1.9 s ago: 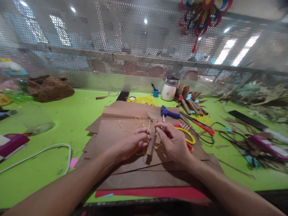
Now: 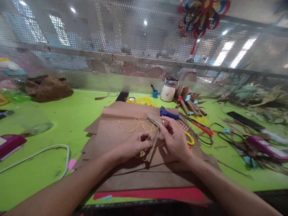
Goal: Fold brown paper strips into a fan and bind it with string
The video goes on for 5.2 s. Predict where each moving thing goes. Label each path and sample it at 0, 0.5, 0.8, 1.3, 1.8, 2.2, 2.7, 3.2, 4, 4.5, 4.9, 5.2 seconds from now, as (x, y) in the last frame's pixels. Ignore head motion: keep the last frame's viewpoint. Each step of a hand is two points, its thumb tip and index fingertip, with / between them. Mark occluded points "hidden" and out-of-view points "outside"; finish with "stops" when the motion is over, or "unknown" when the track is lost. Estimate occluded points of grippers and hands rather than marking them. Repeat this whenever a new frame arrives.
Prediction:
folded brown paper fan: (153, 143) (153, 141) (152, 144) (152, 140) (154, 144) (148, 134) (146, 131) (147, 134) (144, 130) (143, 129) (145, 138) (152, 127)
yellow string: (143, 127) (143, 127) (143, 126) (143, 126) (143, 126) (140, 126) (136, 124) (136, 125) (140, 143) (142, 132) (140, 131) (141, 141)
left hand: (153, 146)/(151, 145) (152, 144)/(151, 142) (153, 142)/(151, 142) (154, 142)/(150, 141) (153, 147)/(151, 144) (147, 137)/(147, 135) (144, 133)/(147, 131) (145, 136)/(151, 131) (146, 128)/(146, 126) (144, 129)/(143, 126) (145, 132)/(148, 135) (138, 117)/(147, 126)
right hand: (163, 127)/(159, 120) (167, 125)/(163, 121) (157, 130)/(156, 124) (166, 127)/(163, 117) (158, 129)/(156, 123) (170, 118)/(169, 112) (155, 133)/(156, 140) (154, 132)/(152, 135) (163, 142)/(152, 147) (163, 141)/(157, 143) (158, 134)/(151, 126) (157, 132)/(153, 129)

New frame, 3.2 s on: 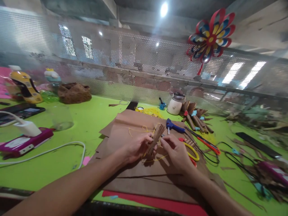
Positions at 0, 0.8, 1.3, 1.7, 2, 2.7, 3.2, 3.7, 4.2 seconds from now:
folded brown paper fan: (155, 142) (153, 137) (152, 136) (153, 145) (160, 135) (161, 133) (152, 135) (154, 140) (155, 141)
yellow string: (146, 132) (149, 149) (151, 139) (149, 138) (149, 147) (150, 142) (145, 149) (148, 152) (143, 133)
left hand: (153, 142)/(159, 139) (155, 136)/(155, 134) (153, 136)/(152, 133) (154, 140)/(156, 143) (149, 125)/(155, 135) unknown
right hand: (162, 140)/(160, 143) (169, 151)/(160, 153) (170, 150)/(164, 150) (166, 143)/(159, 134) (164, 141)/(161, 138) (163, 142)/(159, 139) (158, 153)/(152, 146) (156, 151)/(157, 152) (158, 149)/(159, 155)

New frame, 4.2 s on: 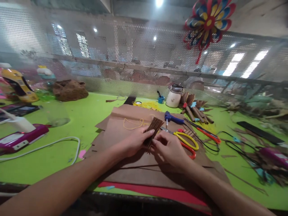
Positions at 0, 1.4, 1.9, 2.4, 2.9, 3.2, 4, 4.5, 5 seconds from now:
folded brown paper fan: (152, 132) (154, 135) (150, 137) (163, 116) (153, 124) (154, 124) (106, 92) (125, 105) (139, 117)
yellow string: (139, 125) (140, 125) (142, 124) (135, 124) (137, 122) (137, 123) (130, 127) (138, 125) (127, 112)
left hand: (157, 132)/(159, 134) (158, 134)/(159, 140) (156, 129)/(156, 141) (117, 99)/(114, 89) (162, 129)/(164, 137) (160, 131)/(161, 130) (109, 93)/(112, 93) (128, 106)/(131, 106) (141, 119)/(145, 119)
right hand: (155, 140)/(155, 146) (160, 132)/(163, 126) (163, 136)/(160, 134) (167, 124)/(169, 125) (156, 131)/(157, 135) (154, 133)/(153, 139) (159, 130)/(160, 136) (144, 122)/(144, 124) (152, 92)/(157, 93)

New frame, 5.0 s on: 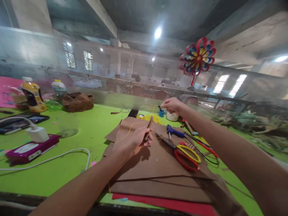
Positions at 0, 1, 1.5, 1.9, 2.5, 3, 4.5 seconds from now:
folded brown paper fan: (148, 129) (152, 134) (152, 135) (152, 134) (152, 134) (152, 135) (149, 131)
yellow string: (137, 124) (141, 125) (142, 126) (142, 126) (147, 131) (147, 131) (143, 155)
left hand: (150, 130)/(154, 131) (153, 134)/(156, 137) (154, 134)/(157, 138) (154, 134)/(158, 137) (154, 134)/(156, 139) (155, 131)/(156, 139) (152, 128)/(155, 132)
right hand: (159, 107)/(164, 108) (159, 120)/(159, 123) (164, 117)/(163, 119) (159, 124)/(158, 127) (155, 134)/(154, 137) (154, 138)/(153, 142) (158, 154)/(160, 160)

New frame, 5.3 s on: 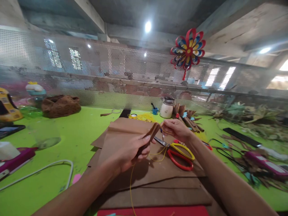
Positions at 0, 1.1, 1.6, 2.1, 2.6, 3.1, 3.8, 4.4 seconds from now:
folded brown paper fan: (148, 139) (144, 135) (138, 129) (141, 130) (141, 134) stops
yellow string: (147, 158) (139, 157) (134, 158) (137, 158) (136, 160) (141, 162) stops
blue hot glue gun: (162, 129) (162, 129) (162, 129) (162, 129) (162, 129) (167, 127) (171, 125) (164, 134)
left hand: (151, 137)/(154, 144) (147, 132)/(150, 138) (141, 129)/(143, 129) (143, 129)/(147, 132) (144, 134)/(145, 138) (145, 137)/(148, 141) (146, 144)/(147, 140) (146, 143)/(146, 140)
right hand: (165, 122)/(161, 128) (168, 126)/(166, 131) (148, 150)/(149, 154) (144, 158)/(143, 160) (146, 160)/(147, 163) unknown

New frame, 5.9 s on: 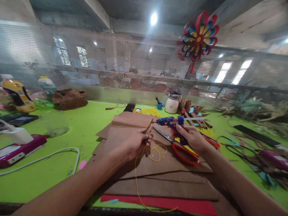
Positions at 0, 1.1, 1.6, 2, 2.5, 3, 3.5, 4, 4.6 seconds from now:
folded brown paper fan: (148, 131) (148, 131) (148, 130) (149, 131) (150, 129) (149, 128) (149, 127) (150, 123) (148, 126)
right hand: (176, 127)/(173, 136) (179, 125)/(176, 133) (178, 126)/(175, 134) (181, 124)/(176, 128) (183, 122)/(180, 130) (181, 125)/(176, 133) (178, 128)/(174, 137) (182, 125)/(177, 132) (175, 135)/(173, 141)

